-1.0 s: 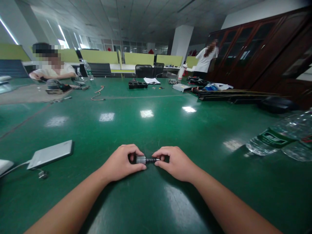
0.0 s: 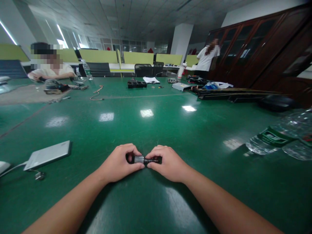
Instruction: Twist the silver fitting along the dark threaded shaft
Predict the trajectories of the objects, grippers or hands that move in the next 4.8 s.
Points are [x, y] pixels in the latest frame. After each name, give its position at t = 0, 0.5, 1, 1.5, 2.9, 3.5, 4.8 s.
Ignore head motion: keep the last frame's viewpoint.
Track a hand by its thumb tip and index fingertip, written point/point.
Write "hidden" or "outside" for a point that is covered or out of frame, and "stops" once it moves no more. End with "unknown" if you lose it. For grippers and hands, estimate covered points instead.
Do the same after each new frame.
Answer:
small black coil spring: [148, 161] [148, 161] [148, 162] [151, 161] [160, 160] [146, 162] [147, 164]
right hand: [148, 166]/[145, 161] [151, 167]/[147, 162] [152, 167]/[150, 163] [153, 166]/[150, 162] [159, 165]/[157, 161] [148, 167]/[145, 161] [149, 169]/[146, 165]

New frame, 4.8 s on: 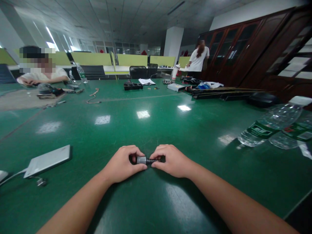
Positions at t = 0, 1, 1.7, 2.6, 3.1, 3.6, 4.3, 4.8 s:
small black coil spring: [151, 161] [154, 161] [167, 155] [151, 160] [151, 160] [151, 161] [151, 162] [154, 161]
right hand: [153, 166]/[149, 162] [155, 165]/[152, 162] [167, 158]/[164, 156] [151, 162]/[148, 160] [150, 165]/[148, 162] [151, 166]/[148, 163] [154, 165]/[151, 162] [156, 165]/[153, 162]

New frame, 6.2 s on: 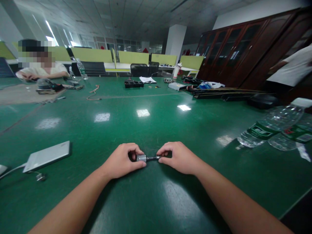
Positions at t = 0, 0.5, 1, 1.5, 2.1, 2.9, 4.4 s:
small black coil spring: [160, 157] [151, 157] [151, 159] [150, 160] [151, 159] [158, 158] [151, 159]
right hand: [160, 161]/[156, 158] [153, 161]/[148, 158] [149, 163]/[147, 160] [151, 163]/[148, 161] [153, 164]/[150, 161] [159, 162]/[156, 161] [153, 162]/[149, 159]

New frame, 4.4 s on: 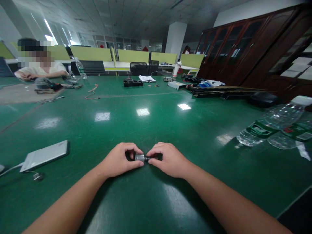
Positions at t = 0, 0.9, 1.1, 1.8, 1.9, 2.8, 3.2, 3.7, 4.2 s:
small black coil spring: [148, 159] [148, 159] [149, 159] [151, 159] [152, 159] [162, 157] [160, 157] [149, 158] [148, 158]
right hand: [150, 161]/[146, 158] [149, 161]/[146, 159] [150, 162]/[147, 160] [154, 163]/[150, 160] [155, 163]/[151, 160] [162, 160]/[159, 158] [160, 160]/[156, 158] [151, 161]/[146, 157] [147, 162]/[145, 159]

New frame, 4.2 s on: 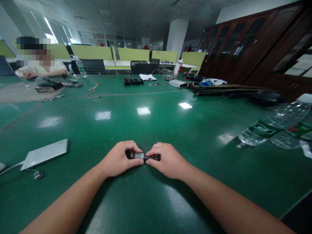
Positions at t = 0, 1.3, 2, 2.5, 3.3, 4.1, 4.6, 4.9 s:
small black coil spring: [148, 157] [152, 158] [167, 153] [164, 153] [150, 154] [149, 156] [161, 156] [163, 154]
left hand: [143, 162]/[142, 157] [142, 162]/[141, 156] [144, 159]/[141, 156] [143, 160]/[141, 157] [146, 156]/[143, 156] [144, 160]/[142, 155] stops
right hand: [146, 161]/[144, 158] [154, 162]/[151, 160] [169, 158]/[163, 154] [163, 158]/[159, 154] [147, 160]/[145, 155] [149, 160]/[147, 157] [162, 160]/[158, 157] [164, 158]/[161, 155]

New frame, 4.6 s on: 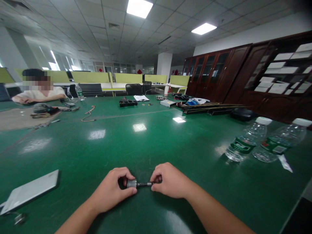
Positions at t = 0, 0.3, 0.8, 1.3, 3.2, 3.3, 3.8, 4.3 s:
small black coil spring: [154, 183] [155, 181] [144, 184] [141, 185] stops
right hand: [154, 188]/[151, 185] [156, 186]/[154, 183] [149, 188]/[146, 182] [141, 191]/[139, 186] [172, 148]/[166, 139] [152, 170]/[148, 161] [140, 190]/[138, 186] [143, 190]/[140, 188]

